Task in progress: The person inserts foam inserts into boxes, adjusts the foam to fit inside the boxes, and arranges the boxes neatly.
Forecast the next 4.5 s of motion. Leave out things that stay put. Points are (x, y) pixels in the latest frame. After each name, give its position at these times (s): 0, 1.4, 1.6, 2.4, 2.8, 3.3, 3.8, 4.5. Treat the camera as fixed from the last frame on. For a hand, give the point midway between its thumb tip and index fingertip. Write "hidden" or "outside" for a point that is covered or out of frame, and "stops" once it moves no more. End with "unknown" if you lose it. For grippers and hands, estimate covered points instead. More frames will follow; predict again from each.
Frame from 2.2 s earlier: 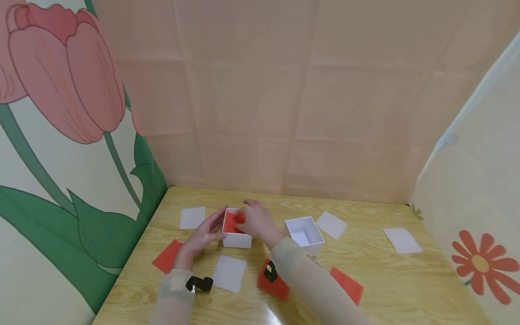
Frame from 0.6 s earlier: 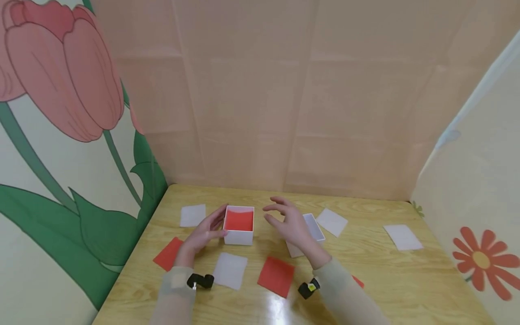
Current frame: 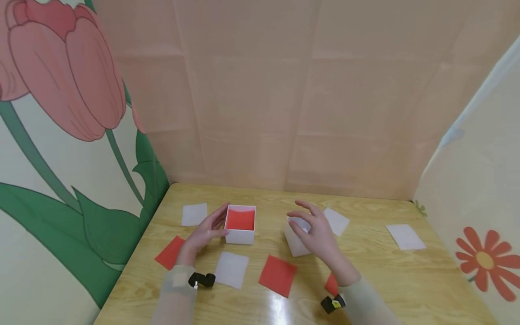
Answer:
red foam square: (331, 285) (331, 285) (331, 285) (341, 286) (341, 284) (343, 280) stops
right hand: (299, 220) (349, 254) (349, 262) (347, 279) (350, 283) (353, 282) (359, 283) (354, 277)

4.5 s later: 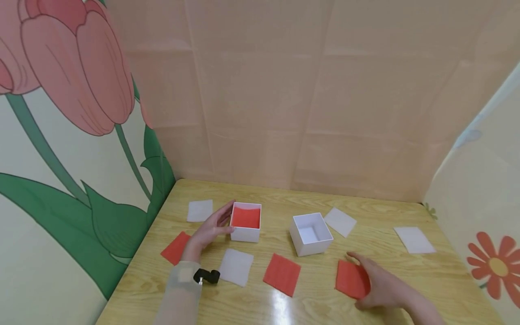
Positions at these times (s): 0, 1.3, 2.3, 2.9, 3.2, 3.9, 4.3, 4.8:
red foam square: (352, 280) (360, 253) (335, 229) (309, 224) (291, 226) (259, 218) (253, 217) (249, 215)
right hand: (361, 279) (370, 253) (343, 233) (318, 228) (300, 231) (270, 221) (264, 220) (260, 217)

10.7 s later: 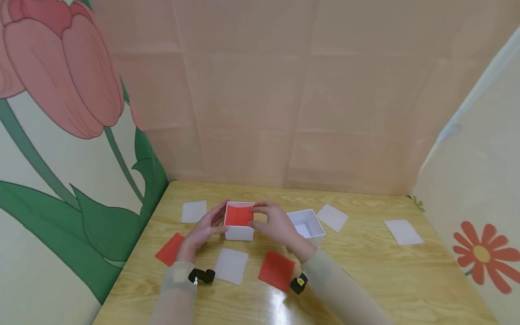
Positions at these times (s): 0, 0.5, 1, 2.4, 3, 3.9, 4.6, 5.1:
red foam square: (276, 271) (276, 271) (276, 271) (273, 270) (271, 269) (271, 269) (271, 266) (268, 264)
right hand: (258, 218) (265, 238) (277, 257) (283, 271) (279, 270) (280, 268) stops

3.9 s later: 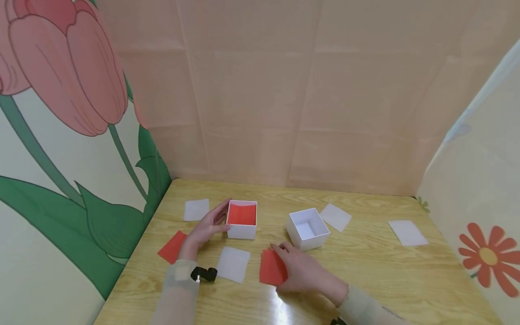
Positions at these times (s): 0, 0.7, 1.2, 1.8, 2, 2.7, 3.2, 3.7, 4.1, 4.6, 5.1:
red foam square: (273, 268) (272, 265) (270, 263) (264, 256) (262, 251) (257, 235) (253, 223) (244, 214) stops
right hand: (282, 267) (284, 264) (283, 263) (275, 255) (273, 251) (268, 236) (264, 223) (256, 213) (252, 207) (256, 209) (255, 210)

